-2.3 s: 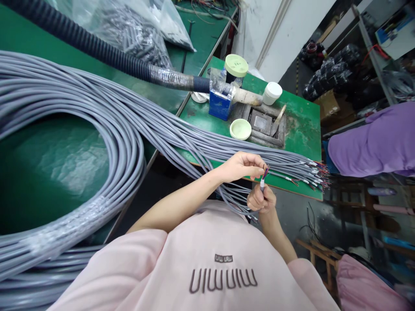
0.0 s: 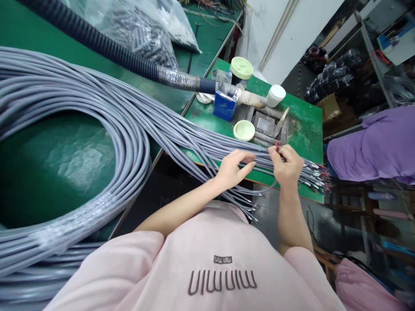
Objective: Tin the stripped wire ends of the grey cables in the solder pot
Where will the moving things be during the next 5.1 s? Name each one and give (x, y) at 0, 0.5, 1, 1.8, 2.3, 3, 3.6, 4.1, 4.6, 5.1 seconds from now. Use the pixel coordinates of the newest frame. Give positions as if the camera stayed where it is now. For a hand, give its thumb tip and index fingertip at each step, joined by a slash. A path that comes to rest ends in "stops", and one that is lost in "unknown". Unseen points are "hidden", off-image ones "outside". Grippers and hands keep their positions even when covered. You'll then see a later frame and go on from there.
grey cable with stripped wire ends: (275, 182) (267, 171) (270, 167) (277, 155) (276, 155) (278, 173) (264, 167) (260, 168) (263, 178) (259, 175)
left hand: (256, 164)/(255, 161) (247, 165)/(250, 164) (246, 165)/(249, 164) (246, 165)/(249, 163) (246, 164)/(249, 163) (247, 164)/(250, 162) (253, 152)/(254, 156) (260, 163)/(268, 169) (268, 184)/(268, 185) (264, 178)/(265, 177)
right hand: (270, 149)/(269, 158) (245, 128)/(248, 133) (252, 125)/(254, 129) (272, 124)/(273, 128) (271, 125)/(272, 127) (272, 137)/(275, 145) (255, 163)/(254, 162) (258, 172)/(256, 183) (261, 163)/(262, 168) (283, 155)/(282, 155)

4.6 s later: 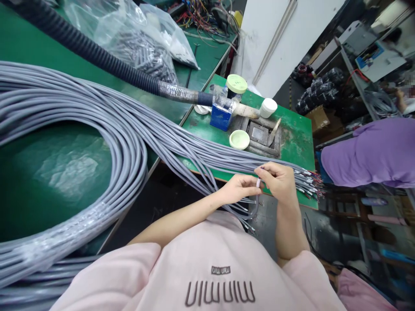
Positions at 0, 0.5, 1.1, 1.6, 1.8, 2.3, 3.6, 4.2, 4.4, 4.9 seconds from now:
grey cable with stripped wire ends: (258, 185) (254, 182) (251, 180) (274, 176) (309, 158) (275, 134) (274, 122) (266, 126) (265, 126) (289, 172)
left hand: (263, 190)/(262, 192) (259, 185)/(259, 184) (252, 176)/(254, 177) (253, 176)/(258, 168) (263, 248)/(275, 238) (248, 179)/(255, 175) (247, 180)/(254, 177) (246, 180)/(254, 177) (246, 179)/(253, 177) (263, 196)/(267, 201)
right hand: (256, 169)/(257, 175) (275, 162)/(274, 162) (261, 170)/(259, 163) (267, 168)/(267, 157) (300, 147)/(298, 138) (258, 121)/(255, 124) (271, 109)/(268, 114) (269, 112)/(269, 120) (269, 113)/(268, 120) (278, 167)/(276, 158)

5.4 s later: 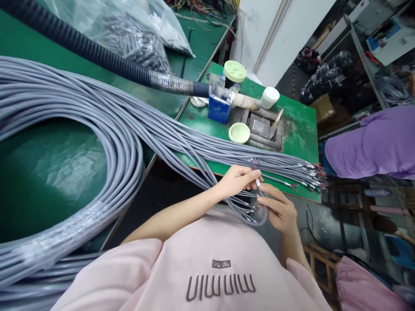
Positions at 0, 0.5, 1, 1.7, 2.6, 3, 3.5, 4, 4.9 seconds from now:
grey cable with stripped wire ends: (261, 194) (260, 195) (259, 194) (259, 196) (245, 179) hidden hidden hidden hidden
grey cable with stripped wire ends: hidden hidden hidden hidden hidden (270, 183) (251, 178) stops
left hand: (263, 171)/(261, 184) (262, 174)/(263, 186) (260, 173)/(263, 184) (262, 177)/(264, 184) (256, 177)/(256, 176) (256, 185)/(256, 184) (244, 166)/(241, 163) (244, 161)/(243, 159) (244, 162)/(244, 162)
right hand: (263, 205)/(259, 200) (262, 207)/(257, 203) (261, 207)/(256, 202) (261, 208)/(255, 202) (263, 196)/(256, 187) (267, 182)/(261, 186) (245, 181)/(244, 188) (245, 179)/(243, 185) (245, 175)/(242, 180)

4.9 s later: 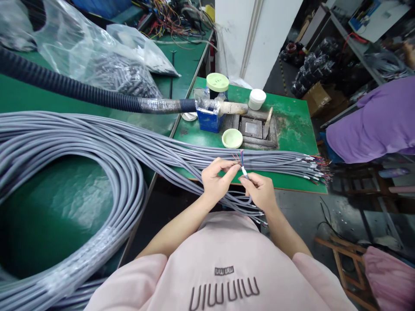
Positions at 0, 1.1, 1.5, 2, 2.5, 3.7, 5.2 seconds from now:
grey cable with stripped wire ends: (247, 178) (260, 181) (258, 161) (252, 155) (253, 155) (261, 145) (268, 171)
left hand: (237, 167)/(237, 166) (245, 172)/(243, 174) (241, 172)/(240, 172) (241, 171)/(241, 172) (241, 171)/(240, 172) (240, 174)/(239, 174) (244, 169)/(244, 169)
right hand: (242, 179)/(240, 183) (255, 163)/(252, 168) (247, 134)/(254, 144) (232, 135)/(237, 139) (233, 135)/(236, 138) (259, 128)/(259, 131) (262, 149)/(265, 160)

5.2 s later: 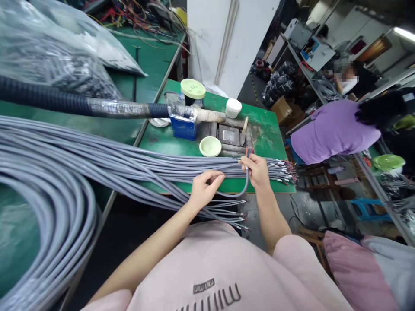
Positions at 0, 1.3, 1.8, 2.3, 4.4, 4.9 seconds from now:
grey cable with stripped wire ends: (247, 177) (234, 187) (237, 195) (234, 196) hidden hidden
left hand: (223, 177)/(223, 177) (233, 180)/(235, 175) (240, 192)/(242, 195) (238, 190)/(239, 190) unknown
right hand: (241, 157)/(243, 167) (233, 191)/(230, 198) (237, 177)/(240, 189) (255, 162)/(250, 171) unknown

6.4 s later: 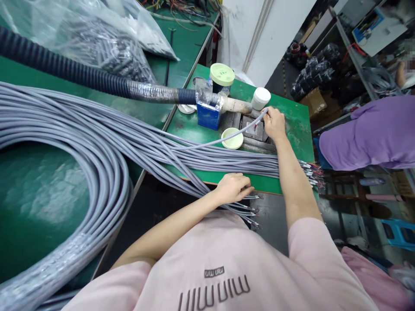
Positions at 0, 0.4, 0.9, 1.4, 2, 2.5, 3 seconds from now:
grey cable with stripped wire ends: (259, 118) (261, 121) (264, 188) (250, 200) (251, 200) (256, 199) (252, 196)
left hand: (253, 188)/(247, 189) (254, 190)/(249, 192) (249, 191)/(256, 188) (247, 196)/(252, 196) (251, 192)/(252, 193) (262, 196)/(257, 196) (261, 188)/(250, 192)
right hand: (263, 112)/(260, 115) (265, 113)/(262, 116) (264, 197)/(254, 200) (253, 214)/(244, 217) (255, 206)/(252, 201) (257, 203)/(248, 209) (253, 197)/(245, 206)

